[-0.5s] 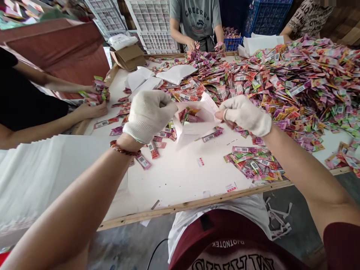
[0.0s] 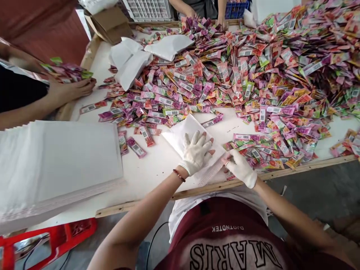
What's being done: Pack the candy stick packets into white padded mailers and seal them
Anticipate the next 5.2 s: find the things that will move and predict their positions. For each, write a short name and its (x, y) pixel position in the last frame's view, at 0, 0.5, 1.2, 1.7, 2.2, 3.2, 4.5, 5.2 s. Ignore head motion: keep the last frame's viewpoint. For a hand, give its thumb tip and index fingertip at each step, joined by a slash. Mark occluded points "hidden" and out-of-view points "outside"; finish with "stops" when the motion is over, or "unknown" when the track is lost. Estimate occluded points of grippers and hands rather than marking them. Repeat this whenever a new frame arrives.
white padded mailer: (190, 145) (192, 139) (193, 134) (185, 132) (157, 32) (131, 44) stops
thin adhesive backing strip: (213, 171) (203, 172) hidden hidden hidden hidden hidden hidden
left hand: (212, 151)/(212, 141) (207, 152)/(212, 140) (186, 164)/(187, 163) (185, 151)/(176, 151) (162, 70)/(159, 65) (186, 138)/(185, 136) (198, 120)/(196, 113) (160, 127)/(157, 120)
right hand: (222, 160)/(227, 161) (226, 178)/(223, 180) (217, 154)/(215, 154) (206, 143)/(209, 135) (268, 114)/(273, 107) (242, 134)/(243, 132) (223, 122)/(217, 117) (194, 125)/(191, 120)

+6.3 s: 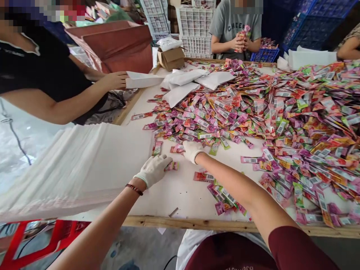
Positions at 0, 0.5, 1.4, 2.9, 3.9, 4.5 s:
left hand: (162, 168)/(170, 164) (197, 158)/(198, 154) (227, 156)/(228, 158) (239, 176)/(236, 166) (236, 171)/(241, 166) (228, 162)/(233, 159)
right hand: (180, 155)/(185, 149) (221, 147)/(218, 140) (238, 147)/(238, 141) (236, 158)/(229, 154) (259, 147)/(260, 142) (241, 151)/(241, 147)

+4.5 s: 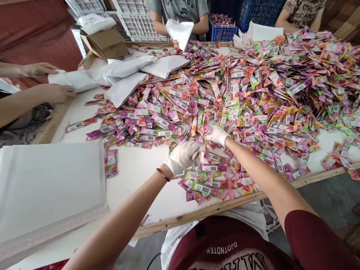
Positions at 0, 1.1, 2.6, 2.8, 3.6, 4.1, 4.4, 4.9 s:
white padded mailer: (56, 186) (56, 186) hidden (100, 173) (137, 196) (128, 187) (127, 182) (125, 179)
bunch of candy stick packets: (204, 180) (204, 180) (208, 157) (206, 159) (186, 169) (183, 177) (184, 178) (185, 181)
left hand: (193, 154)/(199, 150) (180, 152)/(176, 152) unknown
right hand: (207, 139)/(207, 135) (211, 154)/(208, 145) (200, 155)/(201, 161) (197, 162)/(197, 159) (188, 180)/(187, 168) (182, 187)/(180, 178) (181, 190)/(177, 172) (181, 175)/(179, 172)

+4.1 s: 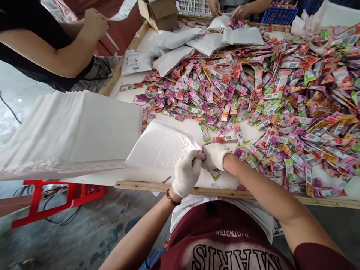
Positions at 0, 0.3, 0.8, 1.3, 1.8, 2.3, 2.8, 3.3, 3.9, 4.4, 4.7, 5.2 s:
white padded mailer: (164, 146) (163, 143) (162, 139) (166, 144) (189, 126) (212, 111) (207, 112) (206, 105) (188, 147) (190, 145) (194, 139) (191, 136)
bunch of candy stick packets: (202, 156) (204, 157) (205, 159) (198, 134) (209, 104) (208, 87) (210, 97) (202, 103) hidden hidden hidden hidden
left hand: (198, 155)/(199, 159) (198, 153)/(201, 151) (198, 152)/(201, 152) (182, 131)/(179, 133) (198, 107)/(187, 102) (195, 96)/(186, 91) (189, 90)/(186, 90) (181, 76)/(177, 76) (206, 147)/(205, 138) (206, 158)/(212, 148) (205, 155)/(212, 145) (204, 155)/(201, 152)
right hand: (202, 164)/(201, 156) (202, 166)/(201, 150) (205, 152)/(203, 150) (224, 123)/(218, 126) (226, 103)/(234, 107) (228, 86)/(237, 84) (230, 82)/(242, 84) (226, 103)/(239, 113) (220, 161)/(222, 153) (223, 161)/(220, 162) (230, 180)/(227, 182) (238, 178)/(225, 169)

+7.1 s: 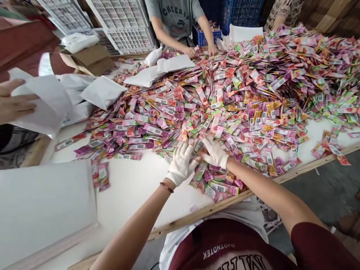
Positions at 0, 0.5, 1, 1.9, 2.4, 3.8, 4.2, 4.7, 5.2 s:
bunch of candy stick packets: hidden hidden hidden hidden hidden (213, 169) (197, 165) (193, 170) (226, 191)
bunch of candy stick packets: hidden hidden hidden hidden hidden (214, 150) (231, 152) (231, 153) (224, 168)
left hand: (199, 159)/(194, 143) (171, 158)/(170, 155) (168, 153)/(169, 148) (185, 159)/(181, 157) (202, 150)/(194, 147) (207, 170)/(212, 166) (192, 168)/(199, 164) (188, 175)/(197, 166) (222, 190)/(225, 187)
right hand: (200, 154)/(199, 137) (229, 149)/(227, 147) (211, 147)/(206, 147) (212, 141)/(210, 136) (226, 168)/(228, 159) (216, 154)/(213, 149) (236, 155)/(231, 146) (235, 158)/(230, 150) (226, 174)/(223, 172)

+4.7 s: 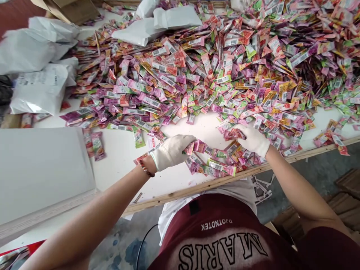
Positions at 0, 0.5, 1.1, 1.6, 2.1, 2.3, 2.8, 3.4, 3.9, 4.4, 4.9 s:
bunch of candy stick packets: (192, 148) (224, 170) (202, 158) (206, 176) (198, 173) (191, 170) (221, 178) (204, 149) (202, 144) (199, 150) (181, 153)
bunch of candy stick packets: (233, 134) (224, 148) (229, 122) (234, 123) (227, 145) (230, 138) (233, 135) (235, 149) (234, 128) hidden hidden
left hand: (186, 151)/(196, 143) (220, 169)/(223, 166) (202, 166)/(200, 161) (201, 177)/(205, 174) (201, 176)/(200, 173) (193, 174)/(194, 169) (217, 179)/(219, 174) (213, 158)/(209, 155) (214, 146)/(208, 143) (197, 139)/(204, 132) (44, 199)/(50, 184)
right hand: (236, 139)/(231, 131) (225, 155)/(222, 152) (229, 128)/(226, 120) (232, 129)/(231, 122) (233, 149)/(226, 143) (236, 142)/(231, 136) (238, 141)/(232, 131) (242, 149)/(235, 144) (231, 133)/(229, 125) (194, 150)/(194, 135) (175, 151)/(177, 153)

